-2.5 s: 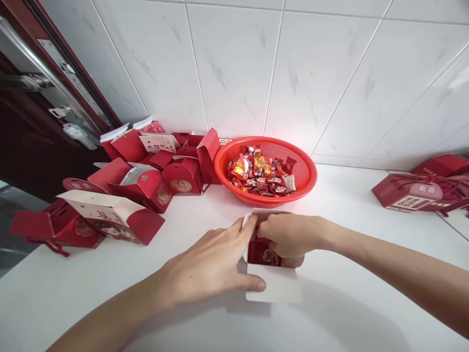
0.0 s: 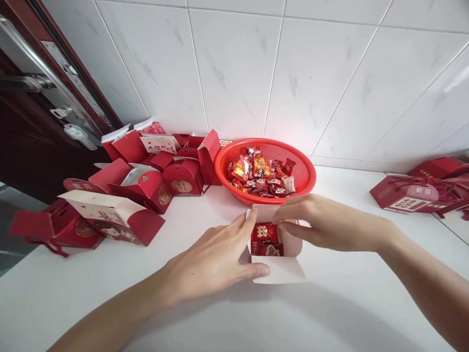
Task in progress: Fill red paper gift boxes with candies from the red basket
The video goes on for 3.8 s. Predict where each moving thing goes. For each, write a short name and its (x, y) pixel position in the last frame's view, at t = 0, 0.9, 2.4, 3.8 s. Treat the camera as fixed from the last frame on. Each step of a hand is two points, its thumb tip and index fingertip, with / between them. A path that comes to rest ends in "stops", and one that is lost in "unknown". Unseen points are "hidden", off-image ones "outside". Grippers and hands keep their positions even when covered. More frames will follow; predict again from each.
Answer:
red gift box with white lining: (273, 246) (283, 244) (282, 251) (310, 252)
left hand: (270, 267)/(256, 211) (267, 268)/(251, 240) (262, 232)/(254, 243) (283, 240)/(286, 224)
right hand: (287, 224)/(285, 238) (302, 226)/(302, 226) (283, 260)/(272, 237) (283, 262)/(280, 234)

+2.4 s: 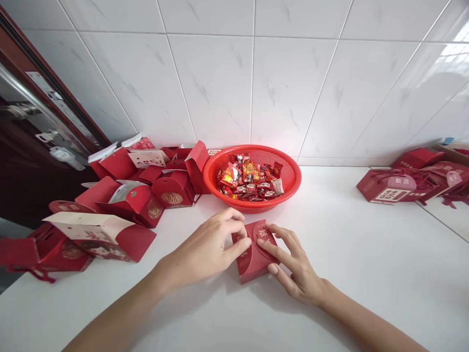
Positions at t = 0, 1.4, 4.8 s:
red gift box with white lining: (255, 251) (273, 245) (358, 184)
left hand: (248, 236)/(241, 248) (269, 242)/(273, 227) unknown
right hand: (272, 262)/(259, 240) (270, 264)/(267, 236) (276, 281)/(263, 282)

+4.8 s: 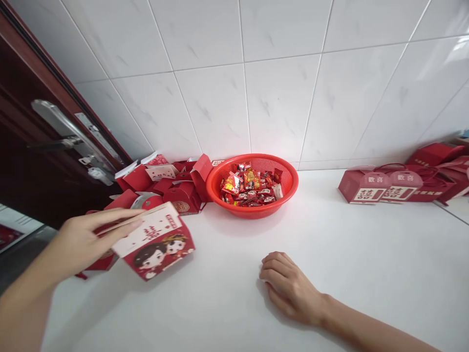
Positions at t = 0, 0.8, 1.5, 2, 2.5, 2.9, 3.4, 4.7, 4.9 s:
cartoon couple paper gift box: hidden (252, 256) (259, 264) (261, 261) (245, 246) (246, 234) stops
right hand: (271, 284)/(258, 285) (272, 262)/(274, 233) (281, 269)/(271, 242) (295, 280)/(284, 251) (288, 218)/(281, 211) (280, 204)/(273, 200) (274, 190)/(269, 192) (280, 199)/(271, 201) (280, 198)/(271, 200)

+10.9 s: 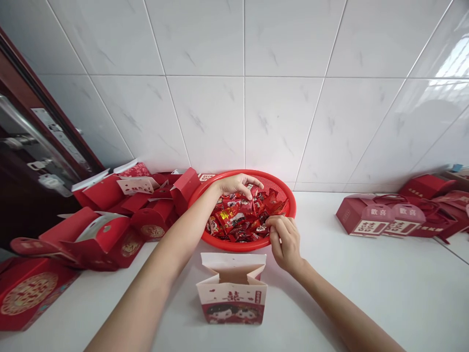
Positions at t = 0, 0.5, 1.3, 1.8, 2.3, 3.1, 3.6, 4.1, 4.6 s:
bunch of red wrapped candies: hidden hidden (268, 183) (265, 186) (264, 184) (276, 185) stops
left hand: (251, 200)/(263, 190) (253, 195)/(261, 183) (252, 178)/(255, 174) (262, 183)/(260, 182) (261, 183)/(259, 181) (253, 193)/(250, 193) (253, 211)/(258, 205) (256, 185)/(255, 183) (246, 188)/(245, 189)
right hand: (275, 226)/(266, 229) (249, 203)/(251, 195) (259, 190)/(264, 184) (256, 191)/(261, 186) (264, 183)/(268, 185) (266, 186)/(271, 185) (270, 188)/(275, 185) (266, 188)/(268, 183) (267, 189)/(268, 183)

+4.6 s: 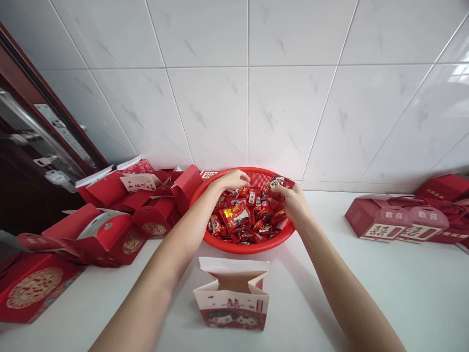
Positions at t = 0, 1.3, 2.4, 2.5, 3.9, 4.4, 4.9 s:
left hand: (250, 186)/(248, 187) (246, 217)/(250, 209) (251, 189)/(253, 188) (250, 198)/(253, 198) (258, 205)/(256, 203) (269, 217)/(262, 215) (252, 210)/(261, 208)

